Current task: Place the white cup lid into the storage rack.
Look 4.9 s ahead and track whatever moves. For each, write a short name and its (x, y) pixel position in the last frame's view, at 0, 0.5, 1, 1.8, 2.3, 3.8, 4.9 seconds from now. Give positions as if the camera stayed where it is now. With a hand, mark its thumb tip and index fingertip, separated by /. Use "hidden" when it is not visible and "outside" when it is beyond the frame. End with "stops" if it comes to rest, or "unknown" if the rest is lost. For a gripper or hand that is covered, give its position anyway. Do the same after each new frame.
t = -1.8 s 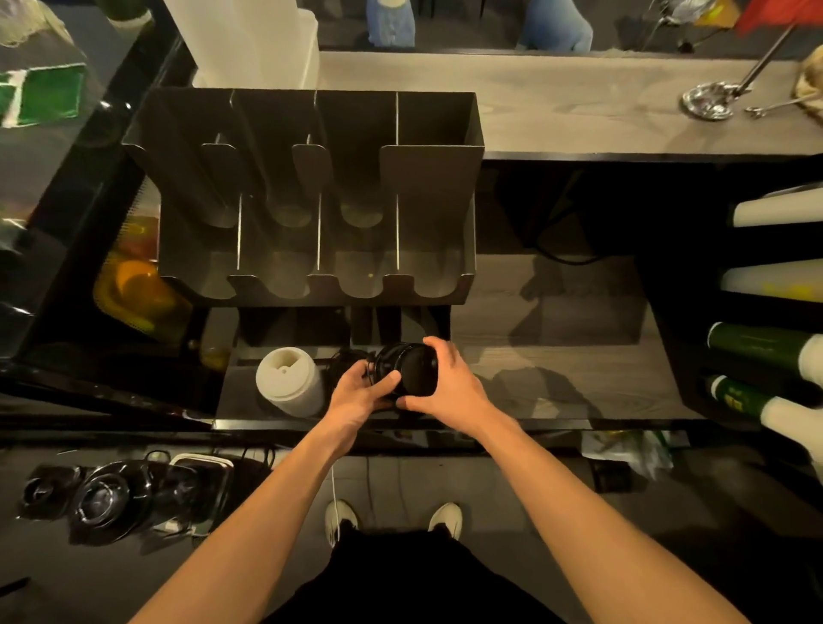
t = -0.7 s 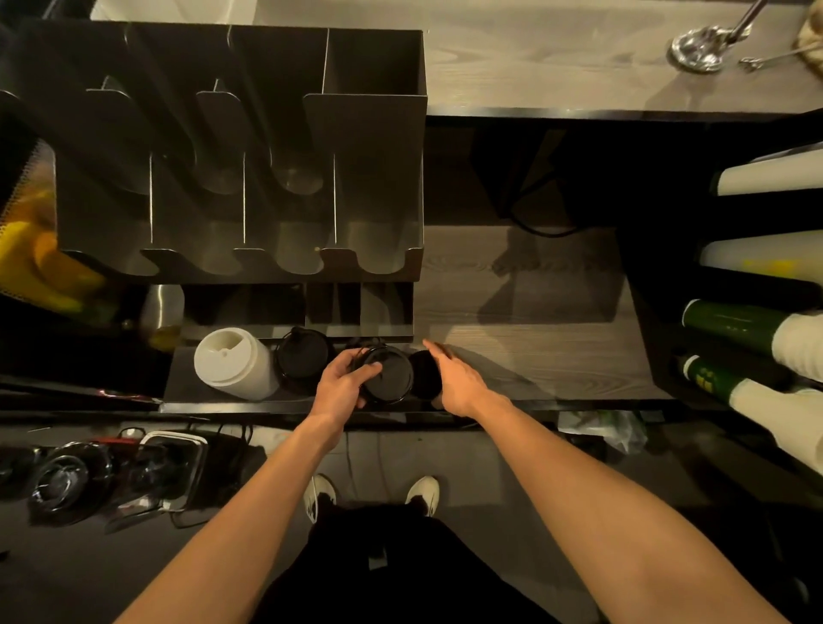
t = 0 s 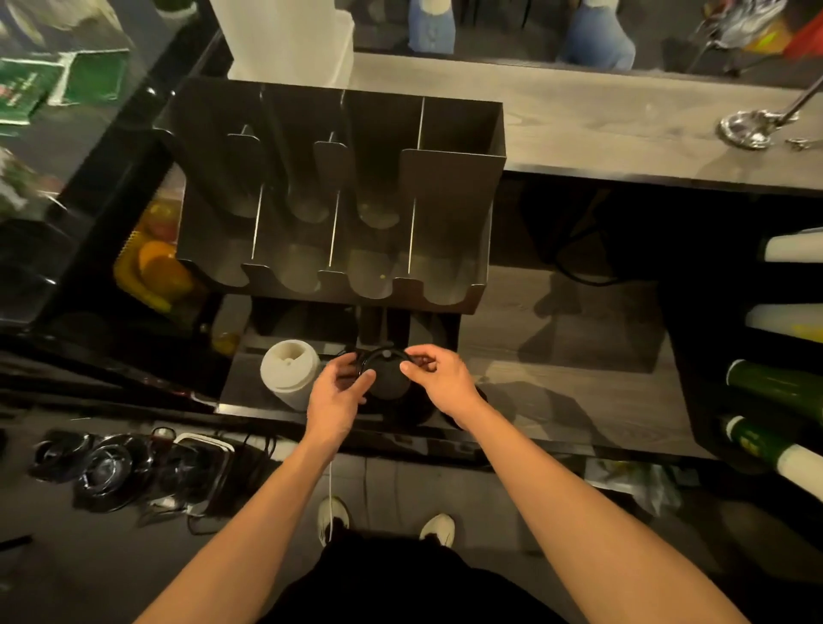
stack of white cup lids: (292, 373) (292, 373) (292, 373) (292, 373) (292, 373) (295, 374) (271, 350)
stack of black cup lids: (386, 373) (350, 368) (344, 370) (349, 373) (352, 376) (325, 381) (325, 381)
left hand: (371, 369)/(358, 353) (338, 375)/(343, 404) (334, 373)/(343, 403) (344, 380)/(347, 400) (343, 375)/(343, 392) (328, 408)/(320, 403) (283, 394)/(261, 347)
right hand: (402, 364)/(404, 353) (364, 354)/(372, 345) (354, 350)/(370, 348) (352, 382)/(366, 345) (359, 366)/(369, 348) (303, 394)/(318, 321) (245, 382)/(259, 297)

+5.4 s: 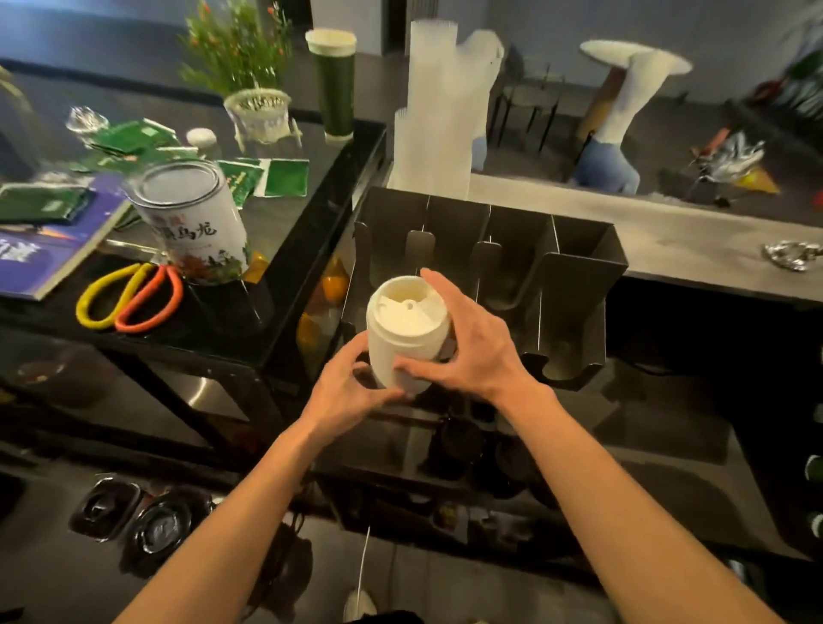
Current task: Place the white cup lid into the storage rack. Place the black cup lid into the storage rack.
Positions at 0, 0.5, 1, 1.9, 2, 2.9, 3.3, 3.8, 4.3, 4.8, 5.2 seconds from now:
stack of white cup lids: (406, 332) (395, 247) (382, 287) (374, 296) stops
stack of black cup lids: (455, 445) (455, 445) (455, 445) (455, 445) (455, 445) (451, 443) (443, 442) (446, 422) (449, 445) (448, 446) (433, 442)
left hand: (412, 390)/(391, 330) (407, 301)/(366, 244) (394, 323)/(352, 264) (430, 337)/(400, 275) (446, 346)/(422, 293) (470, 483)/(439, 418) (459, 483)/(436, 437) (450, 461)/(433, 417) (460, 482)/(439, 443) (460, 488)/(437, 443) (447, 483)/(415, 441)
right hand: (397, 360)/(425, 268) (384, 263)/(419, 190) (370, 303)/(400, 248) (442, 306)/(456, 281) (458, 318)/(472, 293) (454, 470)/(466, 411) (447, 473)/(458, 412) (445, 451)/(459, 389) (450, 474)/(466, 414) (453, 474)/(465, 412) (427, 465)/(443, 411)

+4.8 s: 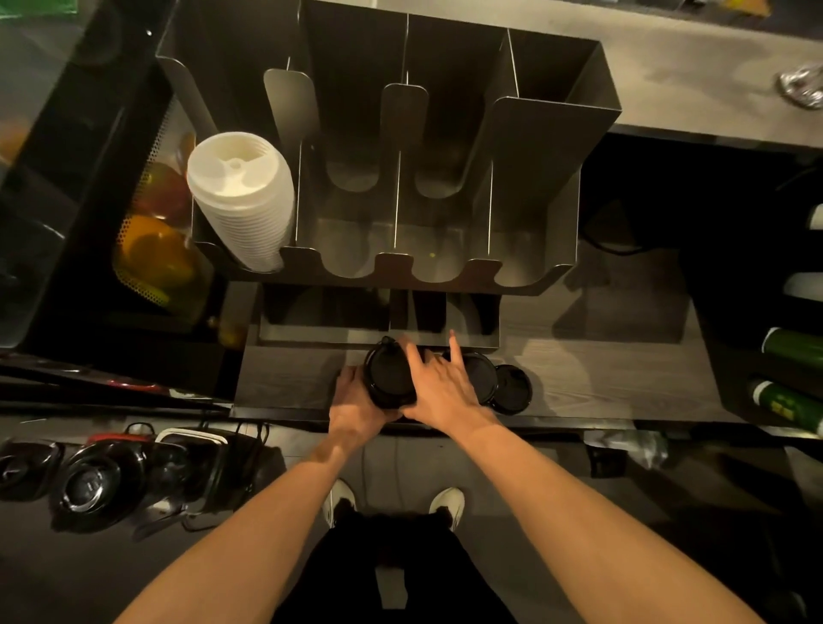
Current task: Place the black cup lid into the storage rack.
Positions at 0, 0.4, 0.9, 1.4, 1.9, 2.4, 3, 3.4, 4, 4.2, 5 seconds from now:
stack of black cup lids: (388, 373) (369, 372) (370, 374) (366, 371) (361, 366) (347, 333) (342, 173) (352, 152) (339, 178) (334, 170) (340, 177)
left hand: (406, 416)/(377, 369) (391, 412)/(351, 370) (389, 413)/(352, 369) (382, 409)/(355, 365) (376, 408)/(349, 364) (369, 382)/(321, 322) (371, 248)/(313, 144) (388, 225)/(323, 133) (371, 229)/(290, 127) (360, 221)/(281, 117) (352, 214)/(286, 132)
right hand: (395, 406)/(405, 333) (361, 405)/(377, 336) (364, 375)/(401, 327) (353, 371)/(386, 343) (350, 364)/(369, 350) (336, 336)/(358, 317) (328, 143)/(356, 143) (337, 114)/(381, 143) (323, 150)/(380, 154) (315, 144)/(378, 154) (334, 154)/(375, 167)

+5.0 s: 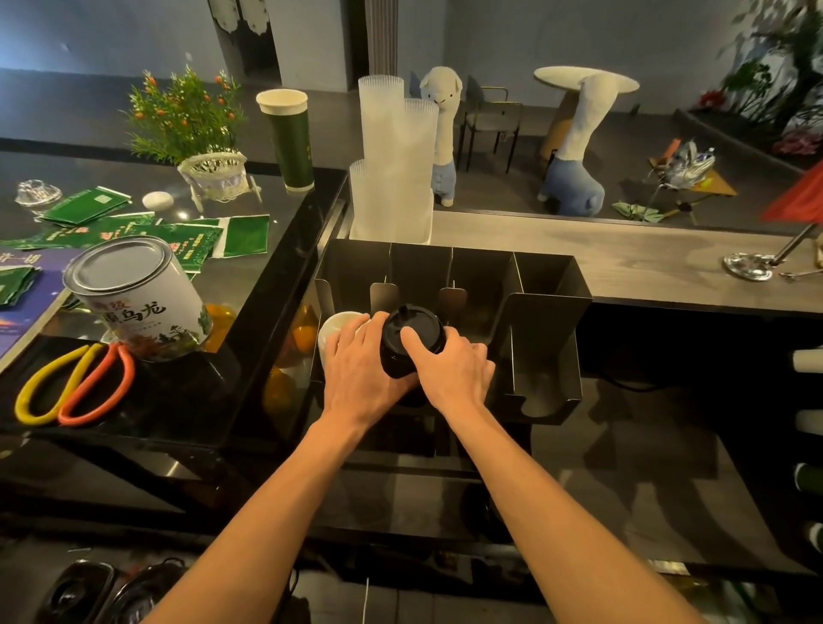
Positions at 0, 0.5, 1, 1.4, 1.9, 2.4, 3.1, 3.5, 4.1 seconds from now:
stack of black cup lids: (411, 340) (408, 352) (410, 356) (410, 364) (412, 357) (406, 354) stops
stack of black cup lids: (481, 511) (481, 511) (481, 511) (481, 511) (481, 511) (481, 511) (481, 511) (481, 511) (505, 508)
left hand: (420, 364)/(382, 316) (413, 376)/(383, 335) (419, 380)/(403, 339) (412, 385)/(398, 354) (397, 382)/(391, 346) (396, 373)/(398, 341) (500, 423)/(492, 389) (528, 488)/(507, 449) (521, 550)/(476, 477)
right hand: (411, 329)/(433, 333) (411, 345)/(438, 337) (419, 345)/(440, 335) (414, 363)/(425, 356) (411, 368)/(429, 355) (427, 353)/(431, 341) (516, 395)/(515, 380) (536, 476)/(538, 447) (519, 540)/(514, 472)

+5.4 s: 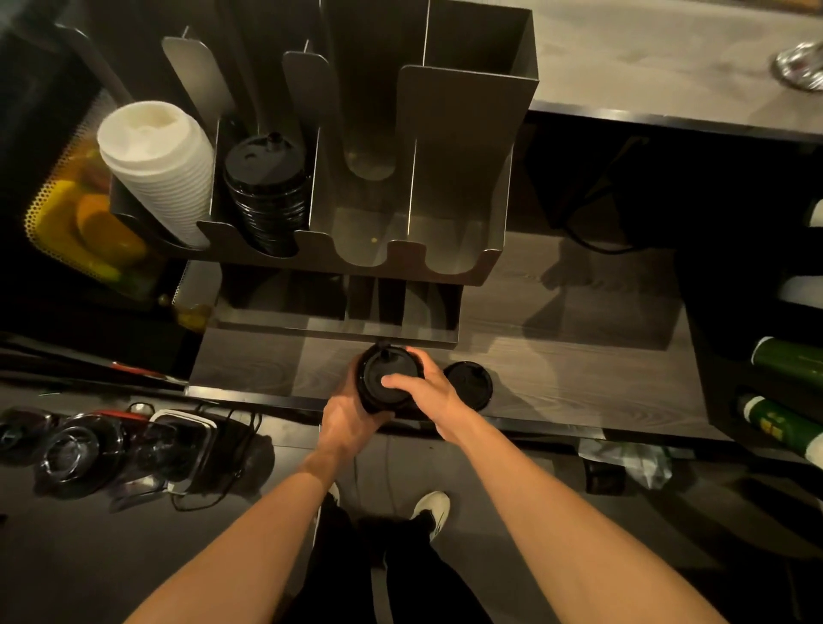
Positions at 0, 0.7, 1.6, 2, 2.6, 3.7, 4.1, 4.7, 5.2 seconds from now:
stack of black cup lids: (387, 378) (346, 316) (358, 181) (344, 170) (343, 168) (351, 174) (356, 196) (354, 186) (346, 185)
left hand: (394, 414)/(363, 357) (366, 369)/(310, 281) (370, 245)/(295, 122) (345, 232)/(297, 142) (339, 226)/(294, 148) (351, 223)/(317, 139) (349, 244)/(333, 174) (341, 225)/(334, 177) (343, 230)/(326, 154)
right hand: (380, 376)/(398, 348) (333, 328)/(360, 281) (340, 152)/(408, 138) (316, 148)/(396, 136) (320, 143)/(391, 141) (360, 138)/(394, 145) (368, 177)/(405, 177) (358, 187)/(378, 172) (353, 194)/(366, 186)

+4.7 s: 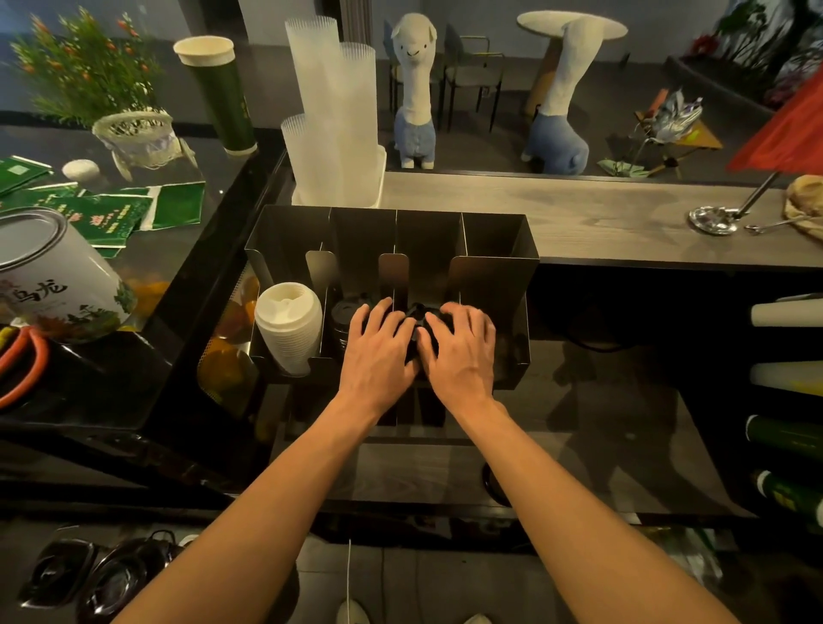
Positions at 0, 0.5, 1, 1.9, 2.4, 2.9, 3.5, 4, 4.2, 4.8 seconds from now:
stack of black cup lids: (345, 320) (345, 320) (345, 320) (353, 335) (363, 335) (350, 338) (362, 334) stops
stack of black cup lids: (422, 327) (418, 327) (416, 329) (412, 326) (409, 325) (408, 322) (407, 319) (419, 318) (422, 326) (421, 328)
left hand: (414, 354)/(407, 321) (417, 358)/(404, 308) (370, 336)/(359, 310) (367, 355)/(331, 311) (370, 353)/(352, 331) (356, 369)/(323, 323) (334, 370)/(317, 335) (358, 367)/(353, 329) (364, 363)/(355, 328) (381, 354)/(371, 323)
right hand: (428, 329)/(436, 315) (423, 333)/(428, 325) (397, 334)/(405, 314) (348, 324)/(368, 290) (395, 323)/(411, 293) (344, 358)/(348, 303) (406, 282)/(417, 275) (402, 308)/(433, 271) (405, 340)/(424, 288) (402, 334)/(429, 286)

